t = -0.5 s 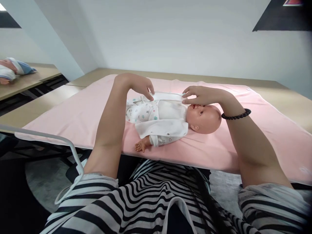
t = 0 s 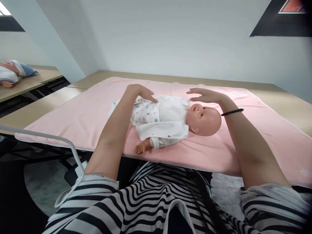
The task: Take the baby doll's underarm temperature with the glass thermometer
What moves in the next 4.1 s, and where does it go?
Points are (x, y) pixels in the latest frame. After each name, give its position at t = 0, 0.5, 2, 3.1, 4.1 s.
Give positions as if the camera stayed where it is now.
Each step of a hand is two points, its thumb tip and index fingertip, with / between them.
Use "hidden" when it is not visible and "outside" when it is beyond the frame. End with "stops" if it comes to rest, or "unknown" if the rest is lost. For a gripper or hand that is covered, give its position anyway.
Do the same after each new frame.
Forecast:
glass thermometer with blue end: hidden hidden (185, 98) (186, 57) (179, 60)
left hand: (159, 103)/(153, 94) (158, 104)/(155, 101) (160, 97)/(162, 91) (167, 58)/(170, 54) (160, 62)/(163, 58)
right hand: (190, 100)/(186, 93) (187, 108)/(182, 108) (191, 95)/(192, 94) (204, 59)/(209, 59) (200, 67)/(206, 61)

